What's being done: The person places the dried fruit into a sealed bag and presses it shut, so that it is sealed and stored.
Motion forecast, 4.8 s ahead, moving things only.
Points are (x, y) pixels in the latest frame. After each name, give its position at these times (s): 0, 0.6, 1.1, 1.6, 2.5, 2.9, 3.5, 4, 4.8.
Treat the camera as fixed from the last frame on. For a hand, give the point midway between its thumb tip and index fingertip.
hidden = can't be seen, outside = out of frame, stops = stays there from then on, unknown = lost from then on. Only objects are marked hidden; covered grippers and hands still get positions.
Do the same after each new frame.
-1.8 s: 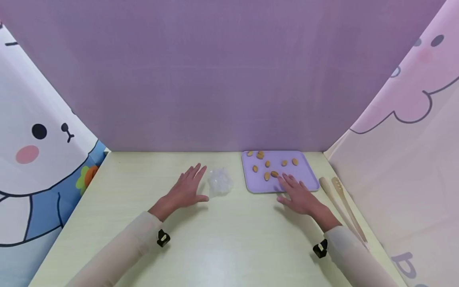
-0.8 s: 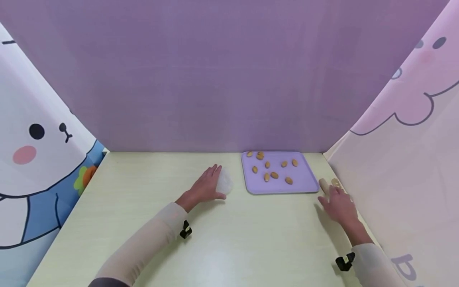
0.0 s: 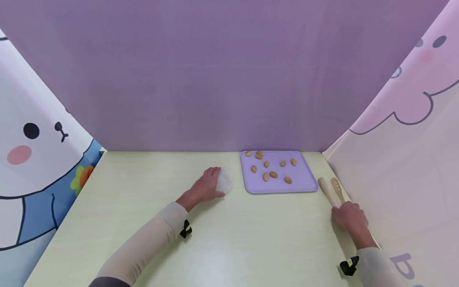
small clear plastic bag: (223, 182) (220, 176) (214, 173) (210, 175) (211, 176) (211, 176) (213, 178) (213, 178) (219, 178)
cream tongs: (341, 204) (340, 197) (326, 180) (308, 180) (309, 186) (308, 187) (307, 187) (304, 185) (298, 179)
almond: (288, 180) (288, 180) (288, 180) (288, 180) (288, 180) (288, 180) (286, 180) (283, 175) (276, 167)
left hand: (221, 181) (218, 174) (211, 172) (207, 175) (208, 177) (208, 177) (211, 178) (211, 178) (217, 178)
right hand: (342, 212) (345, 203) (328, 183) (315, 185) (317, 194) (316, 195) (315, 194) (313, 192) (305, 186)

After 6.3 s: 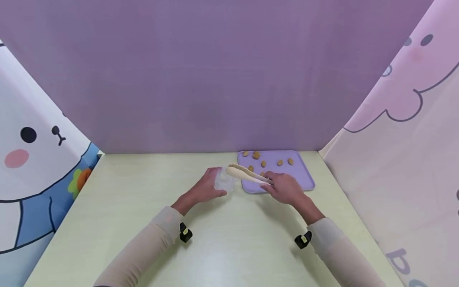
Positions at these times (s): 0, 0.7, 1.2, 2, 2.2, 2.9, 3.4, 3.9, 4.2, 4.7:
small clear plastic bag: (225, 179) (224, 178) (222, 177) (220, 176) stops
cream tongs: (251, 176) (248, 175) (257, 171) (276, 174) (279, 176) stops
almond: (228, 170) (225, 176) (220, 175) (217, 175) stops
left hand: (223, 180) (222, 178) (220, 177) (217, 177) stops
right hand: (261, 183) (258, 182) (266, 179) (284, 182) (288, 184) stops

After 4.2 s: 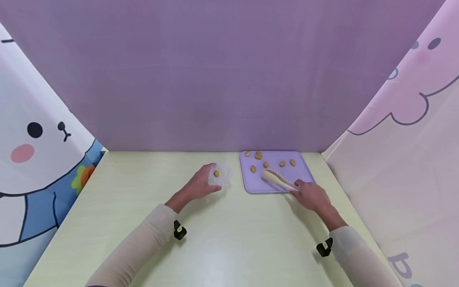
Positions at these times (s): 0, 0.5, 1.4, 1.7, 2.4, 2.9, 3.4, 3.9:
cream tongs: (283, 182) (282, 179) (273, 174) (268, 173) (255, 173) (250, 174) (250, 173) (260, 170)
almond: (264, 176) (263, 171) (252, 166) (247, 164) (233, 166) (227, 168) (229, 172) (228, 172)
right hand: (292, 190) (291, 188) (281, 183) (276, 182) (265, 182) (261, 183) (261, 182) (268, 180)

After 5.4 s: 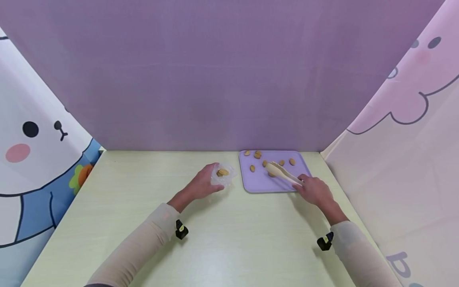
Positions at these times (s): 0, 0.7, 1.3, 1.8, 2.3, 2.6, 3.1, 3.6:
cream tongs: (287, 176) (291, 180) (291, 181) (290, 180) (286, 177) (282, 175) (272, 173) (261, 172)
almond: (272, 175) (272, 175) (272, 175) (270, 173) (264, 168) (260, 166) (249, 165) (237, 165)
right hand: (295, 184) (300, 188) (300, 190) (300, 189) (296, 186) (292, 185) (282, 182) (272, 181)

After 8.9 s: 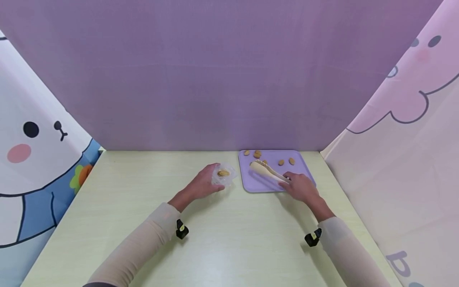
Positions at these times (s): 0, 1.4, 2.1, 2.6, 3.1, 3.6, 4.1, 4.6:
cream tongs: (272, 173) (255, 174) (248, 173) (248, 173) (259, 168) (270, 163) (276, 164) (279, 166)
almond: (252, 164) (231, 167) (223, 169) (224, 171) stops
right hand: (281, 181) (266, 183) (259, 181) (259, 181) (268, 176) (280, 172) (285, 172) (286, 173)

